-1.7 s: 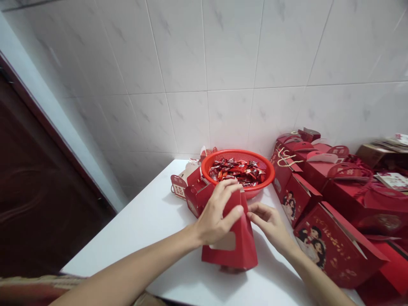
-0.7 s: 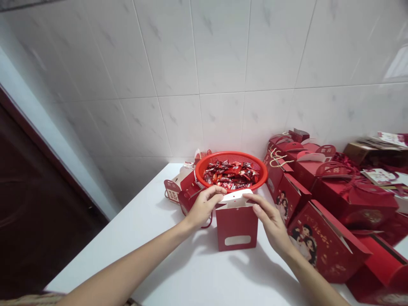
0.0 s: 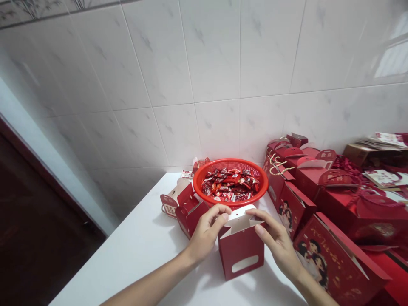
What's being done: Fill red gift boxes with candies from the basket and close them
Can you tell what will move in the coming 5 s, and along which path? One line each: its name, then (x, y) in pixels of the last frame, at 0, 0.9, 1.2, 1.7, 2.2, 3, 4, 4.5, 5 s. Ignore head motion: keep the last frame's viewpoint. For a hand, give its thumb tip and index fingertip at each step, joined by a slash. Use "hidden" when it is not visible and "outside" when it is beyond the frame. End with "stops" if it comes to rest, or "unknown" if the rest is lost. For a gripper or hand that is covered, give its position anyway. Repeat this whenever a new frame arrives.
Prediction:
left hand: (230, 213)/(232, 217) (231, 211)/(232, 217) (232, 211)/(233, 216) (219, 202)/(227, 201) (228, 201)/(230, 204) (229, 202)/(231, 204) (224, 177)/(225, 178) (223, 173)/(224, 178) (221, 192)/(226, 181)
right hand: (255, 224)/(247, 214) (255, 231)/(248, 214) stops

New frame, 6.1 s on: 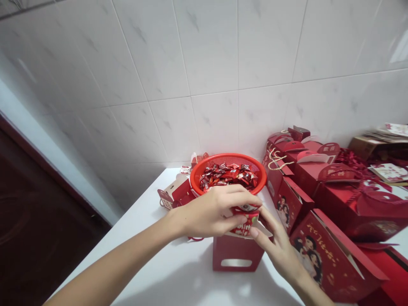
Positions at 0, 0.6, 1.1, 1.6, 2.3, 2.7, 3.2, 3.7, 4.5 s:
red gift box with oval window: (236, 247) (237, 240) (237, 240) (237, 241) (251, 217) (249, 218) (247, 220) (244, 225) (243, 225)
red and white patterned candy packet: hidden hidden hidden hidden (223, 188) (220, 178) (213, 168) (237, 195) hidden
left hand: (249, 216)/(270, 206) (223, 178)/(229, 177) (219, 204)/(224, 189) (219, 200)/(223, 197) (220, 186)/(224, 185) (216, 176)/(219, 172) (217, 172)/(218, 165) (252, 206)/(259, 197) (229, 206)/(239, 197)
right hand: (249, 225)/(245, 206) (250, 226)/(242, 213) (251, 224)/(242, 215) (251, 225)/(243, 216) (260, 215)/(257, 201) (259, 214)/(256, 201) (256, 217)/(253, 201) (253, 219)/(251, 199) (254, 212)/(254, 196)

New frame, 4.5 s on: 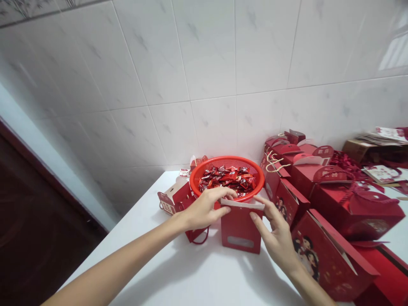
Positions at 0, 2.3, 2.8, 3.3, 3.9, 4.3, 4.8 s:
red gift box with red cord handles: (193, 226) (193, 226) (193, 226) (192, 220) (206, 253) stops
left hand: (229, 208)/(239, 199) (226, 217)/(223, 225) (207, 206)/(206, 212) (185, 198)/(186, 202) (209, 237)/(216, 229) (207, 238)/(219, 222) (201, 212)/(205, 204)

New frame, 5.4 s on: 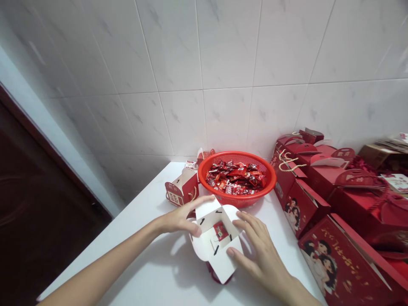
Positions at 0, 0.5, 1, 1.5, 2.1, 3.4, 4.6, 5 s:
red gift box with red cord handles: (217, 241) (222, 233) (224, 232) (225, 231) stops
bunch of red and white candy packets: hidden hidden hidden hidden hidden (236, 174) (227, 232) (227, 232)
left hand: (203, 235)/(217, 199) (208, 239)/(218, 199) (210, 232)/(217, 199) (228, 184)/(231, 184) (230, 185)/(235, 181) (241, 165)/(243, 169) (227, 191)/(233, 191) (220, 190)/(226, 188)
right hand: (231, 247)/(233, 226) (239, 236)/(239, 219) (237, 239)/(236, 222) stops

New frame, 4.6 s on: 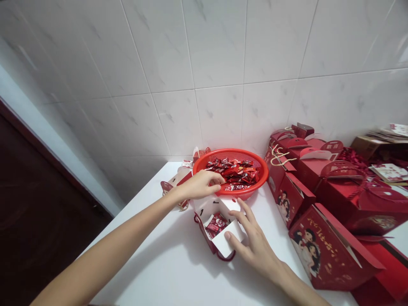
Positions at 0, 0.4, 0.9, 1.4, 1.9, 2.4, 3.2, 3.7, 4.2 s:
red gift box with red cord handles: (218, 228) (218, 226) (219, 224) (220, 227) (207, 246) (206, 236) (213, 247) (215, 247) (211, 238)
bunch of red and white candy packets: (216, 224) (216, 224) (216, 224) (216, 224) (207, 240) (201, 226) hidden hidden hidden
orange-red wrapped candy: hidden hidden (221, 179) (219, 223) (202, 255) (200, 241) hidden hidden hidden
left hand: (218, 187)/(225, 187) (214, 187)/(220, 185) (220, 186)/(220, 185) (219, 211)/(224, 202) (191, 233)/(201, 209) (192, 222)/(197, 200) (208, 239)/(214, 217) (207, 242)/(217, 227) (207, 232)/(208, 220)
right hand: (228, 232)/(227, 216) (228, 232)/(227, 216) (229, 232)/(228, 215) (229, 232)/(226, 213) (221, 268)/(218, 225) (224, 252)/(222, 217) (225, 237)/(218, 228) (233, 228)/(230, 217) (227, 239)/(229, 225)

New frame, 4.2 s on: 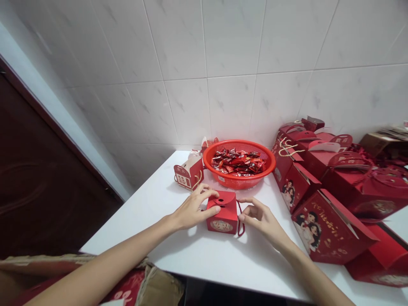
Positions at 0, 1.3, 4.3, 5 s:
red gift box with red cord handles: (222, 212) (233, 212) hidden (400, 215)
small red gift box with cream rope handles: (189, 173) (189, 173) (191, 172) (212, 202)
left hand: (219, 207)/(219, 199) (221, 190)/(222, 183) (190, 164)/(191, 163) (198, 203)/(211, 183)
right hand: (238, 213)/(238, 204) (245, 187)/(245, 183) (397, 192)/(404, 192) (237, 200)/(230, 189)

